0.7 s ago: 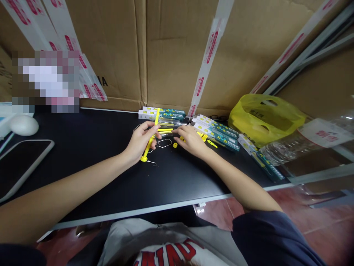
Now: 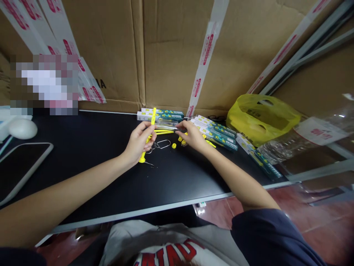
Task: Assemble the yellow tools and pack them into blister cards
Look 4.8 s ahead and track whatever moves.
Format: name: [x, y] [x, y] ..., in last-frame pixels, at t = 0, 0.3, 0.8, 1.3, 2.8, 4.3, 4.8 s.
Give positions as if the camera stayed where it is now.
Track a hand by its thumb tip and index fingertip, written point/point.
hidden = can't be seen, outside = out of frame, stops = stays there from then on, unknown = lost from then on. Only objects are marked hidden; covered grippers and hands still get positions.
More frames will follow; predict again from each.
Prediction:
yellow scale rod with metal hook: [149, 136] [155, 139] [158, 144] [161, 146] [169, 144] [189, 126] [189, 127]
clear plastic tube: [168, 128] [185, 104] [192, 108] [192, 116] [186, 126] [206, 107] [196, 117]
left hand: [156, 127]/[155, 128] [163, 132]/[161, 136] [168, 140]/[163, 142] [169, 143]/[165, 145] [167, 147]/[165, 123] [171, 148]/[172, 154] [173, 149]/[171, 155]
right hand: [176, 132]/[177, 129] [185, 123]/[184, 121] [184, 125]/[184, 123] [181, 129]/[180, 126] [168, 150]/[172, 139] [190, 123]/[189, 122] [184, 134]/[181, 131]

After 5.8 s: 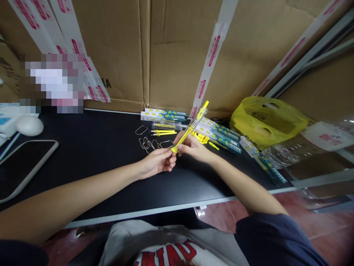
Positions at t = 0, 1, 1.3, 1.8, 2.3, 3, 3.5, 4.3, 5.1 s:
yellow scale rod with metal hook: [192, 127] [189, 136] [172, 125] [164, 126] [164, 128] [164, 124] [164, 125] [164, 127] [165, 129]
clear plastic tube: [191, 129] [186, 137] [167, 126] [159, 125] [160, 127] [159, 124] [160, 125] [160, 127] [161, 128]
left hand: [175, 151]/[174, 156] [172, 140]/[174, 146] [153, 123]/[150, 131] [141, 120]/[138, 127] [142, 123]/[140, 127] [142, 120]/[139, 126] [142, 120]/[139, 126] [144, 122]/[141, 128] [145, 124]/[142, 130]
right hand: [176, 147]/[175, 144] [170, 148]/[169, 144] [184, 139]/[181, 138] [189, 146]/[186, 144] [188, 146]/[185, 146] [188, 130]/[192, 128] [189, 129]/[193, 127] [186, 132]/[190, 129] [186, 135]/[189, 130]

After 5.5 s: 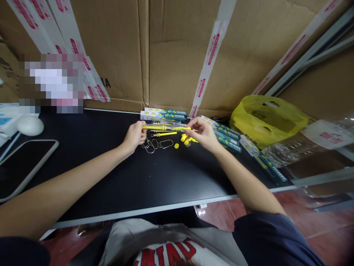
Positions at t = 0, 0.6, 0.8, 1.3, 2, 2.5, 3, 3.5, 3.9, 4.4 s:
yellow scale rod with metal hook: [165, 128] [161, 120] [161, 120] [160, 121] [162, 123] [163, 125] [163, 126] [164, 127] stops
clear plastic tube: [161, 128] [157, 120] [157, 121] [157, 122] [159, 123] [159, 125] [160, 126] [160, 127] stops
yellow tube end cap: hidden hidden hidden hidden [185, 138] [189, 126] [188, 127] [188, 128] [185, 131] [184, 131]
small metal spring: [185, 129] [180, 117] [180, 117] [181, 119] [183, 122] [182, 178] stops
right hand: [185, 132]/[189, 128] [179, 148]/[177, 145] [186, 139]/[184, 137] [188, 137]/[182, 133] [185, 141]/[182, 139] [188, 128]/[191, 126] [188, 130]/[190, 127] [188, 130]/[189, 128] [184, 134]/[185, 130] [183, 136]/[185, 129]

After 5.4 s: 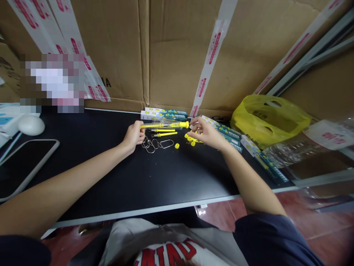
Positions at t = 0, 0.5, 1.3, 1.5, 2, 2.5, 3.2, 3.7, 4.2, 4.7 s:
yellow scale rod with metal hook: [163, 126] [165, 128] [165, 130] [165, 129] [168, 128] [170, 130] [175, 132] [175, 129] [176, 130] [171, 131]
clear plastic tube: [160, 126] [162, 128] [163, 129] [163, 129] [165, 128] [167, 130] [172, 132] [172, 130] [173, 131] [167, 132]
yellow tube end cap: [184, 124] [185, 127] [182, 131] [182, 130] [185, 127] [189, 130] [194, 127] [194, 122] [194, 122] [186, 127]
left hand: [143, 124]/[140, 129] [145, 124]/[142, 129] [147, 126]/[144, 131] [147, 123]/[144, 131] [150, 122]/[150, 133] [154, 126]/[154, 136] [161, 131]/[164, 140] [159, 131]/[164, 140] [162, 132]/[169, 140] [157, 126]/[157, 134]
right hand: [188, 135]/[190, 127] [189, 127]/[191, 130] [185, 131]/[188, 134] [185, 130]/[188, 132] [189, 127]/[191, 129] [191, 125]/[192, 126] [197, 118]/[196, 124] [200, 116]/[196, 117] [199, 118]/[197, 118] [191, 127]/[190, 123]

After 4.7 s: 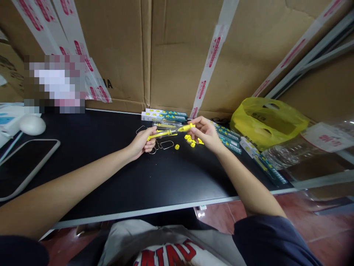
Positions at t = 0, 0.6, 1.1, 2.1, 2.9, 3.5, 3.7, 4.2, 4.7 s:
yellow scale rod with metal hook: [171, 132] [172, 131] [172, 131] [167, 124] [169, 128] [170, 131] stops
clear plastic tube: [168, 133] [168, 132] [169, 132] [164, 125] [166, 129] [168, 132] stops
yellow tube end cap: [186, 128] [186, 128] [186, 128] [183, 120] [185, 126] [186, 130] stops
round yellow nut: [177, 147] [177, 147] [177, 147] [177, 147] [193, 127] stops
left hand: [157, 127]/[157, 135] [157, 126]/[156, 132] [160, 128]/[156, 133] [154, 122]/[151, 129] unknown
right hand: [191, 128]/[190, 125] [191, 131]/[191, 125] [191, 130]/[190, 125] [181, 147]/[179, 143] [192, 129]/[196, 125] [194, 124]/[197, 134] [194, 124]/[195, 129] stops

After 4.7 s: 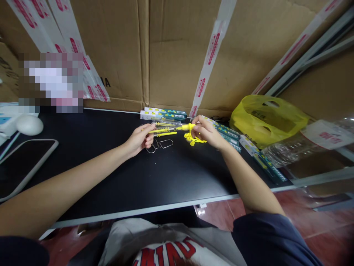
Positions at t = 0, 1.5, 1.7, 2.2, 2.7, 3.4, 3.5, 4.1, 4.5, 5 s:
round yellow nut: [193, 127] [193, 128] [194, 128] [194, 127] [194, 128] [194, 127] [194, 126] [193, 125] [196, 120] [195, 121]
right hand: [193, 124]/[194, 129] [193, 123]/[195, 130] [194, 122]/[195, 133] [194, 123]/[195, 130] [194, 122]/[194, 131] [195, 121]/[195, 134] [195, 122]/[194, 129] [192, 125]/[190, 127] [194, 124]/[191, 118] [193, 127]/[190, 119]

